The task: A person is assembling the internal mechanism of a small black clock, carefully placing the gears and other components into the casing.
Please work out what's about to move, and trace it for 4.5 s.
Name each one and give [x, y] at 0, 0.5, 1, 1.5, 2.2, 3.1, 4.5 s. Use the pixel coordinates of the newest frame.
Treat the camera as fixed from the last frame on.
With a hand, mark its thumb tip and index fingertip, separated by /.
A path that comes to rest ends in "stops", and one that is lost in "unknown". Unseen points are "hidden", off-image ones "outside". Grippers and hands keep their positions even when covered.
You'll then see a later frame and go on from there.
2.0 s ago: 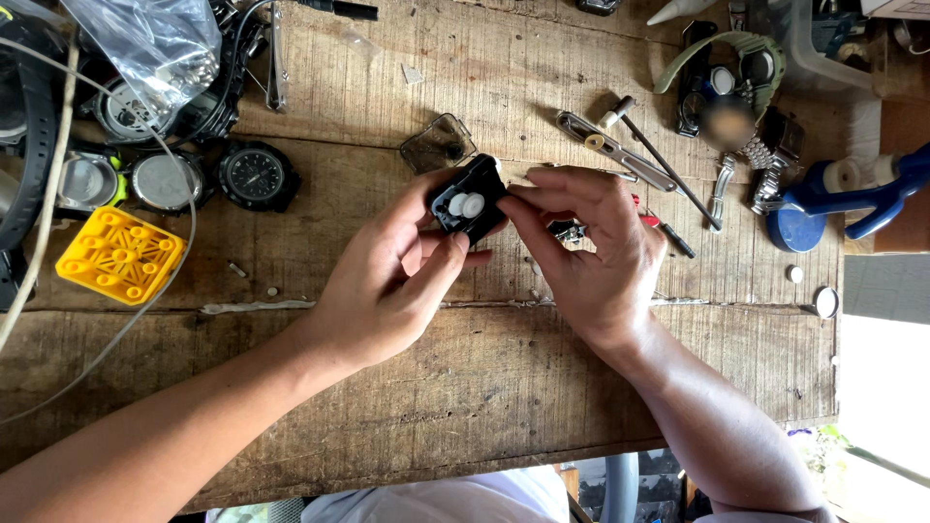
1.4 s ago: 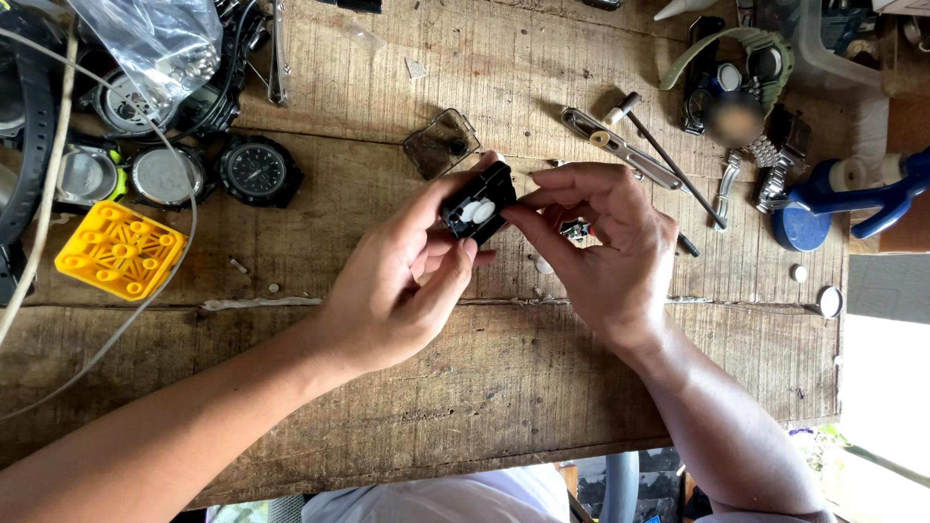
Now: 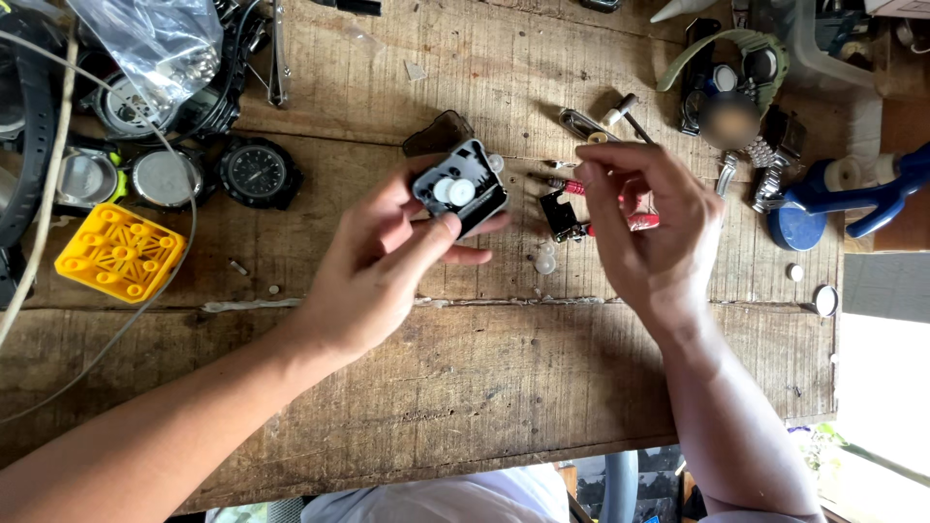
black clock movement casing: [461, 189] [418, 157] [418, 164] [446, 179] [448, 179] [456, 185] [496, 239]
black inner plate with copper coil: [561, 216] [561, 216] [561, 216] [561, 216] [561, 216] [594, 206] [537, 210]
left hand: [454, 226]/[476, 174] [403, 178]/[431, 150] [407, 180]/[420, 204] [438, 201]/[457, 155] [436, 202]/[455, 149] [444, 212]/[465, 161] [470, 237]/[519, 215]
right hand: [591, 171]/[586, 159] [581, 168]/[577, 150] [574, 165]/[568, 151] [565, 167]/[569, 163] [592, 235]/[595, 220] [590, 225]/[597, 201] [554, 227]/[541, 194]

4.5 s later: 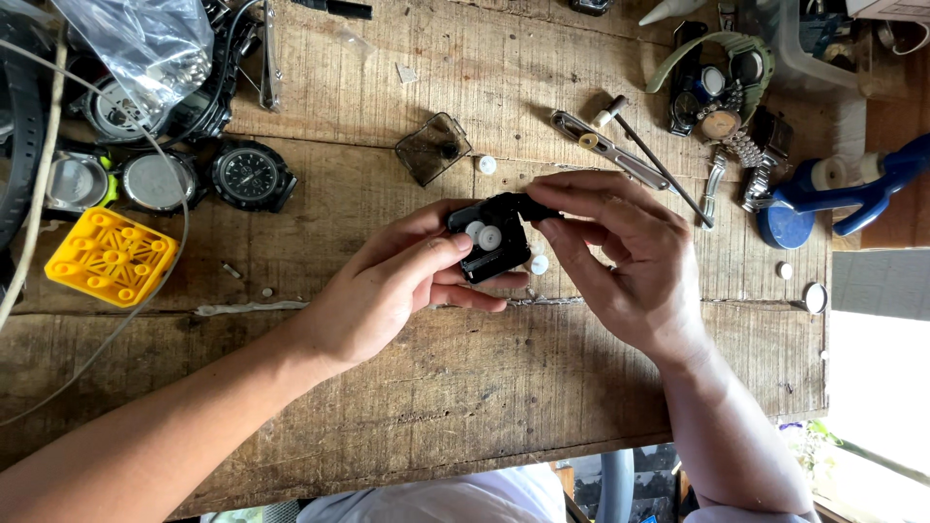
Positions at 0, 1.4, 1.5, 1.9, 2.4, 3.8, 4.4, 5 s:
black inner plate with copper coil: [529, 206] [492, 238] stops
left hand: [464, 236]/[512, 214] [450, 222]/[510, 222] [450, 222]/[511, 225] [452, 224]/[513, 224] [448, 224]/[509, 220] [447, 218]/[516, 230] stops
right hand: [547, 225]/[534, 193] [521, 250]/[504, 214] [523, 250]/[504, 214] [521, 248]/[506, 212] [517, 253]/[502, 213] [523, 251]/[507, 205] [521, 250]/[505, 208] [519, 256]/[502, 218]

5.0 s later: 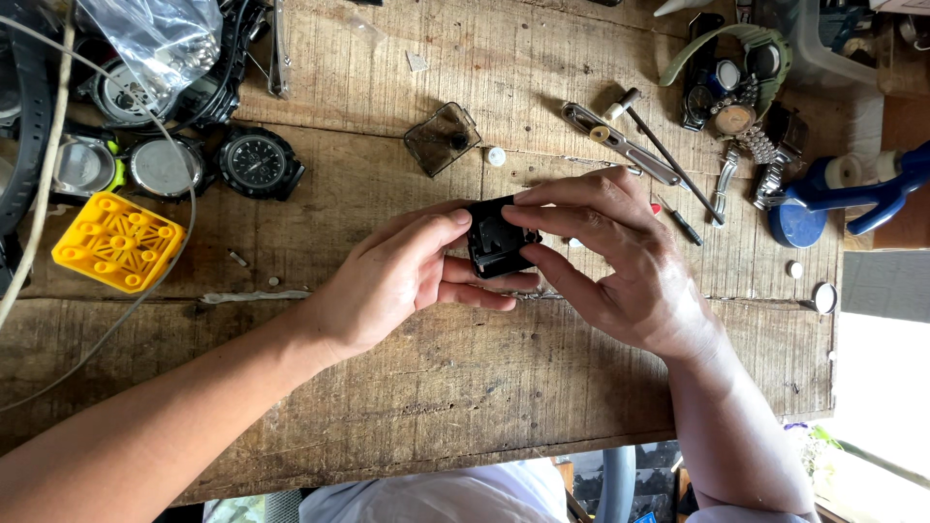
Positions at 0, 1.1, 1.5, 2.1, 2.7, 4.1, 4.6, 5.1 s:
black clock movement casing: [500, 237] [503, 248] [504, 248] [496, 239] [470, 202] [400, 133] [420, 148] [476, 203]
black inner plate with copper coil: [503, 232] [507, 243] [508, 244] [503, 235] [477, 197] [407, 125] [427, 141] [483, 198]
tiny magnetic rotor gear: hidden hidden hidden hidden hidden [577, 229] [577, 229] [592, 217]
left hand: [459, 210]/[527, 226] [494, 256]/[537, 225] [493, 246]/[541, 219] [487, 238]/[525, 229] [461, 202]/[478, 220] [375, 141]/[416, 117] [402, 154]/[437, 133] [464, 202]/[495, 179]
right hand: [530, 249]/[514, 210] [532, 248]/[524, 212] [531, 246]/[524, 212] [562, 219]/[535, 188] [564, 240]/[553, 235] [598, 204]/[594, 198] [622, 206]/[622, 204] [601, 225]/[606, 221]

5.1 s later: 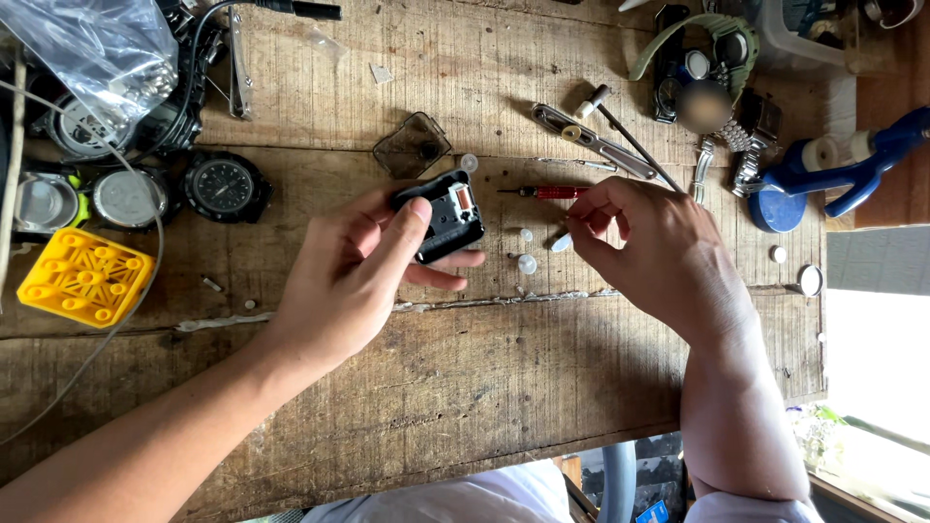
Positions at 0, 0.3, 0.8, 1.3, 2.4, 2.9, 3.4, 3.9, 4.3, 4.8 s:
black clock movement casing: [439, 216] [460, 244] [456, 243] [454, 241] [454, 241] [452, 238] [431, 210] [432, 211] [393, 180] [405, 191]
black inner plate with copper coil: [446, 211] [467, 238] [461, 237] [460, 236] [459, 235] [459, 232] [437, 204] [437, 205] [398, 172] [409, 183]
white plastic gear: [468, 163] [468, 163] [468, 163] [468, 163] [468, 163] [468, 163] [468, 163] [468, 163] [468, 163] [469, 185]
tiny magnetic rotor gear: [564, 219] [556, 201] [476, 238] [474, 239] hidden hidden hidden hidden hidden hidden
left hand: [424, 218]/[459, 191] [443, 241]/[486, 220] [446, 239]/[488, 223] [441, 236]/[486, 224] [442, 234]/[487, 228] [438, 233]/[478, 223] [407, 212]/[450, 185] [408, 216]/[443, 181] [364, 191]/[407, 178] [374, 197]/[421, 176]
right hand: [575, 226]/[579, 222] [568, 209]/[573, 199] [499, 248]/[495, 229] [504, 236]/[485, 222] [508, 241]/[486, 245] [535, 227]/[516, 230] [536, 242]/[536, 231] [536, 250]/[534, 247] [508, 213]/[500, 179] [473, 194]/[477, 185]

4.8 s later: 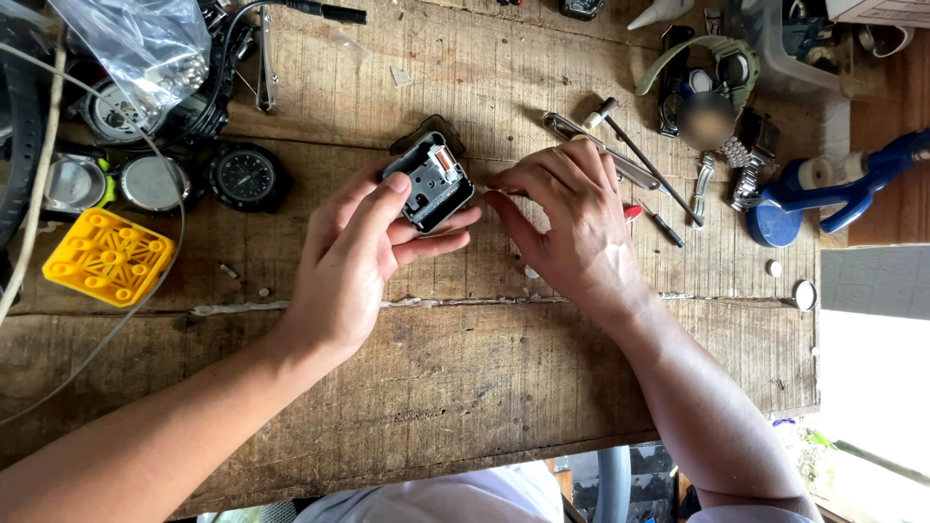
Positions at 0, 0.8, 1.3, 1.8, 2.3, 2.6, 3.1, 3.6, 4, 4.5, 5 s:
black clock movement casing: [429, 183] [465, 212] [470, 218] [447, 193] [460, 204] [480, 224] [481, 235] [484, 232] [431, 175] [439, 183] [475, 219]
black inner plate with copper coil: [433, 176] [469, 205] [473, 212] [452, 188] [464, 198] [485, 218] [480, 228] [489, 226] [435, 168] [443, 177] [479, 213]
white plastic gear: [485, 183] [526, 192] [516, 198] [516, 236] [518, 234] [518, 234] [518, 234] [518, 234] [518, 234] [516, 235] [496, 236]
white plastic gear: [530, 270] [530, 270] [530, 270] [530, 270] [537, 268] [544, 226] hidden hidden hidden hidden hidden
left hand: [400, 187]/[443, 171] [434, 212]/[481, 198] [443, 228]/[485, 197] [419, 204]/[457, 178] [428, 211]/[470, 185] [453, 229]/[499, 204] [463, 241]/[509, 225] [459, 240]/[505, 212] [403, 194]/[443, 166] [411, 199]/[450, 168] [454, 232]/[497, 199]
right hand: [489, 193]/[493, 184] [538, 200]/[535, 183] [536, 203]/[532, 196] [528, 251]/[526, 240] [545, 276]/[544, 265] [552, 242]/[562, 230] [493, 235]/[489, 220] [536, 220]/[521, 214] [556, 230]/[544, 220] [516, 246]/[526, 230] [516, 244]/[515, 236]

